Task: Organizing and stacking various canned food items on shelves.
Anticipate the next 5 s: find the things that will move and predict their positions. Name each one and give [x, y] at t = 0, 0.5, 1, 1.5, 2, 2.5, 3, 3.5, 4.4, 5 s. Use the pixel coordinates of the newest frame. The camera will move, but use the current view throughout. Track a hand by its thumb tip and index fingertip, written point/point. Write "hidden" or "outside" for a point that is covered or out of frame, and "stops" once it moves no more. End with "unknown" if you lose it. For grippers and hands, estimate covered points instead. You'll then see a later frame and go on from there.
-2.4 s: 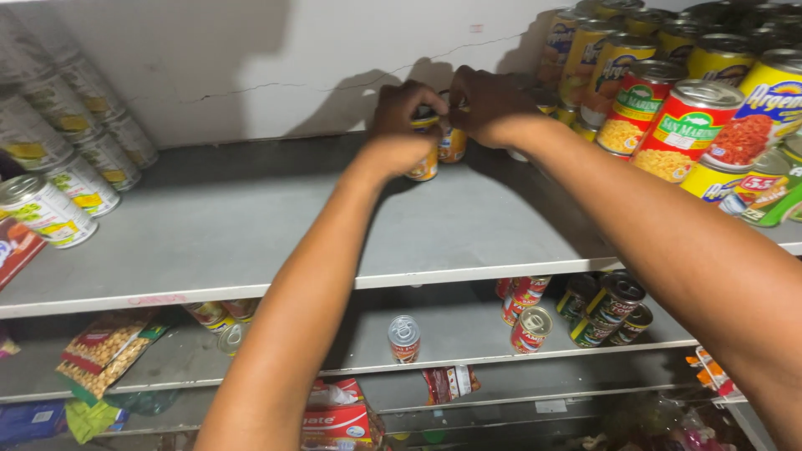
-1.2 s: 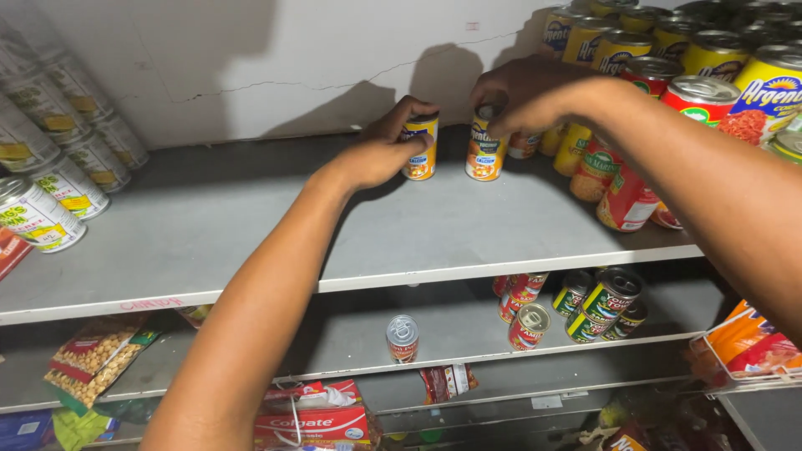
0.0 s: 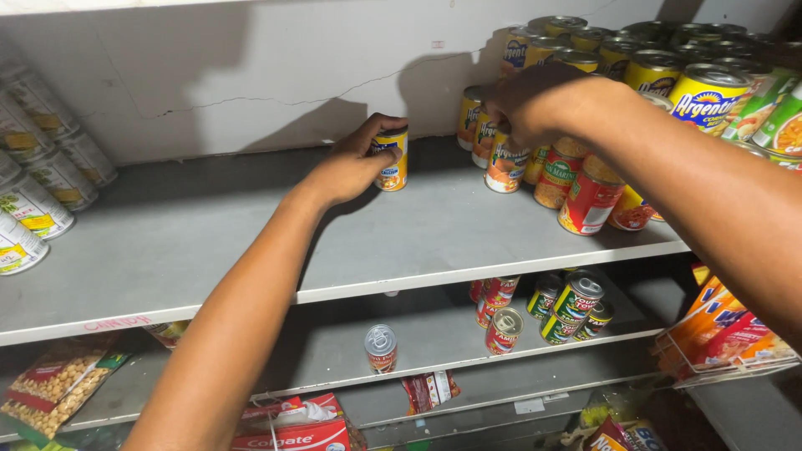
yellow Argentina can: [391, 159] [391, 157] [436, 177] [529, 187] [544, 184] [544, 184] [547, 183] [544, 187] [544, 181] [539, 174]
left hand: [397, 155]/[402, 125] [398, 156]/[403, 123] [439, 187]/[430, 134] [535, 204]/[522, 172] [546, 219]/[517, 180] [526, 222]/[511, 180] [524, 222]/[507, 174] [530, 217]/[503, 187] [491, 139]/[489, 128] [484, 142]/[489, 124]
right hand: [521, 146]/[502, 123] [522, 143]/[520, 133] [517, 137]/[509, 124] [537, 165]/[513, 145] [561, 178]/[538, 153] [554, 164]/[544, 151] [560, 161]/[551, 154] [564, 155]/[554, 154] [575, 126]/[547, 114] [531, 146]/[531, 146]

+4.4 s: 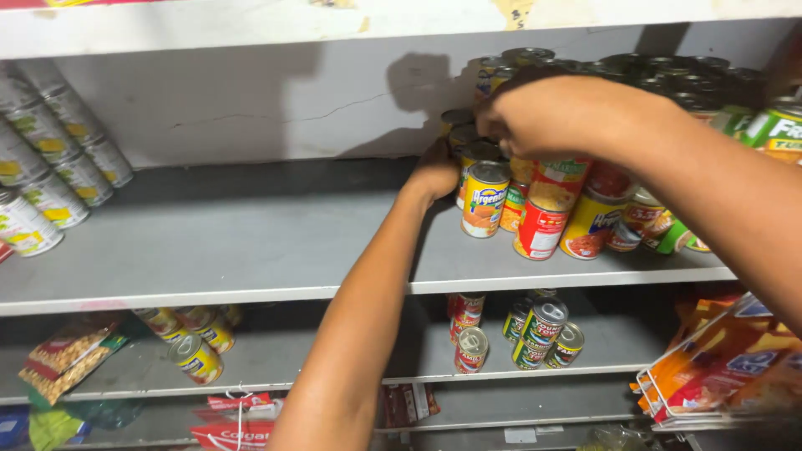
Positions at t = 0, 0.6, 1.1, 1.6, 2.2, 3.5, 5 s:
white Young's Town can: [21, 224] [21, 224] [21, 224] [21, 224] [21, 224] [21, 224] outside
white Young's Town can: [13, 153] [13, 153] [13, 153] [13, 153] [13, 153] [13, 153] outside
left hand: [466, 155]/[466, 143] [457, 158]/[464, 140] [452, 148]/[447, 141] [473, 156]/[477, 127] [469, 146]/[476, 128] [444, 141]/[451, 112] outside
right hand: [512, 148]/[491, 134] [489, 164]/[493, 164] [492, 168]/[476, 155] [506, 170]/[506, 170] [507, 168]/[503, 167] [465, 208]/[458, 200] outside

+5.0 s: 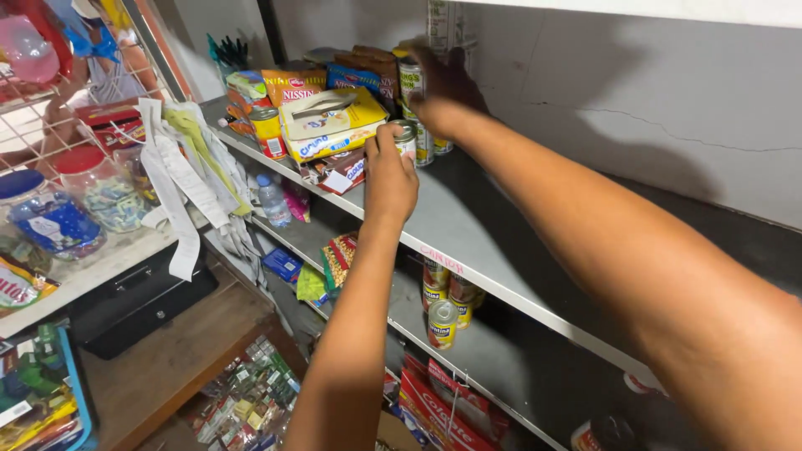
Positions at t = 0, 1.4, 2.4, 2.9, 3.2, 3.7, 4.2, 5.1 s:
white Young's Town can: [402, 144] [610, 214] outside outside outside outside outside outside
white Young's Town can: [415, 88] [709, 224] outside outside outside outside outside outside
left hand: [408, 156]/[397, 128] [609, 212]/[605, 169] outside outside outside outside outside [510, 185]/[507, 148]
right hand: [413, 100]/[414, 46] [706, 232]/[697, 182] outside outside outside outside outside [660, 238]/[652, 224]

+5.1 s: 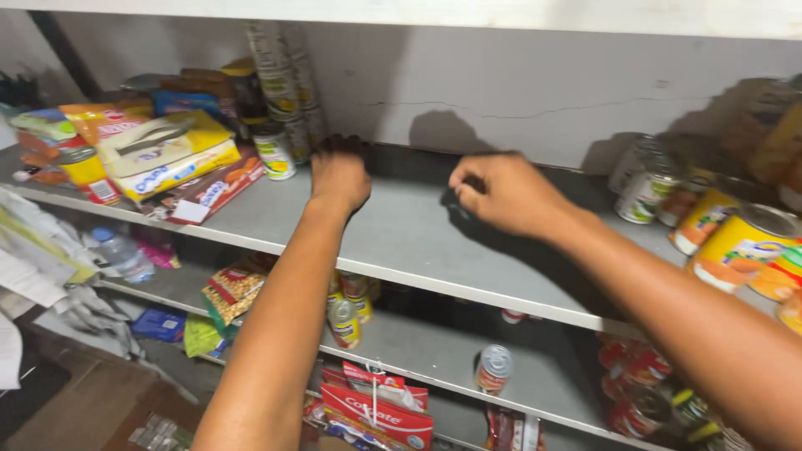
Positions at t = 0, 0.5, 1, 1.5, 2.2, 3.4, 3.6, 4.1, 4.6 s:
white Young's Town can: [274, 152] [256, 142] hidden hidden [333, 151] [474, 184] [475, 183] [474, 187] [475, 191]
white Young's Town can: [267, 45] [267, 45] [271, 44] [270, 54] [392, 106] [519, 136] [540, 118] [609, 210] [654, 230]
white Young's Town can: [281, 94] [281, 94] [278, 92] [280, 99] [400, 163] [504, 189] stops
left hand: [363, 179]/[353, 146] [284, 149]/[256, 128] [287, 148]/[255, 128] [287, 150]/[251, 126] [344, 156]/[330, 128] [493, 195]/[483, 156] stops
right hand: [464, 195]/[459, 187] [340, 159]/[341, 141] [246, 44]/[283, 20] [256, 76]/[291, 52] [389, 149]/[412, 122] [500, 144]/[521, 112] [519, 122]/[546, 89] [603, 203]/[607, 166] [661, 232]/[633, 195]

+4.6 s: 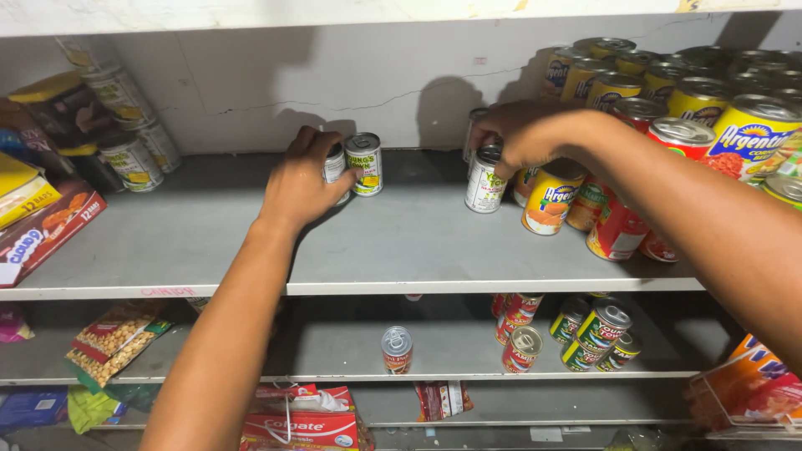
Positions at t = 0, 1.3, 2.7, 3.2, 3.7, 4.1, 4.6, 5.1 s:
white Young's Town can: [335, 173] [336, 177] [335, 177] [332, 176] [329, 175] [355, 180] [484, 244] [529, 241]
white Young's Town can: [365, 164] [365, 164] [365, 164] [367, 167] [429, 183] [500, 205] [507, 208] [508, 195]
left hand: [355, 173]/[338, 138] [356, 177]/[339, 141] [357, 177]/[339, 142] [346, 180]/[339, 138] [338, 180]/[338, 139] [361, 183]/[359, 139] [499, 258]/[484, 206] [549, 259]/[520, 214]
right hand: [501, 179]/[477, 151] [510, 183]/[485, 153] [512, 180]/[485, 153] [365, 181]/[364, 142] [428, 180]/[420, 143] [507, 208]/[496, 172] [522, 211]/[511, 176] [560, 192]/[550, 167]

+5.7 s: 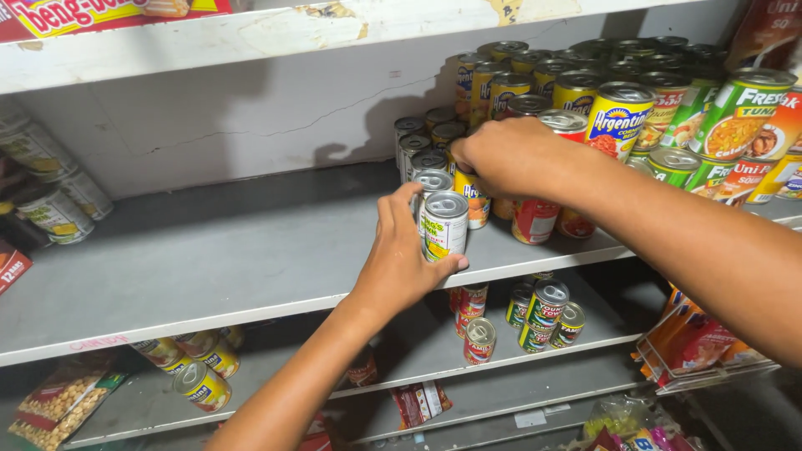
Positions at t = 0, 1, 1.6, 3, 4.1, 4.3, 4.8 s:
white Young's Town can: [444, 228] [445, 230] [443, 228] hidden hidden hidden [451, 202]
white Young's Town can: [58, 215] [58, 215] [58, 215] hidden [16, 208] [43, 217] [160, 209]
white Young's Town can: [38, 153] [38, 153] [38, 153] [38, 153] [50, 154] [76, 162] [233, 205]
white Young's Town can: outside outside outside outside [23, 111] [59, 100] [205, 146]
left hand: [463, 262]/[418, 185] [461, 266]/[410, 183] [449, 251]/[420, 215] [92, 237]/[4, 200] [44, 221]/[12, 197] [45, 219]/[10, 193] [170, 209]/[144, 189]
right hand: [483, 184]/[476, 169] [485, 177]/[481, 172] [482, 180]/[479, 172] [108, 246]/[116, 202] [20, 141]/[58, 115] [52, 137]/[89, 116] [218, 201]/[239, 163]

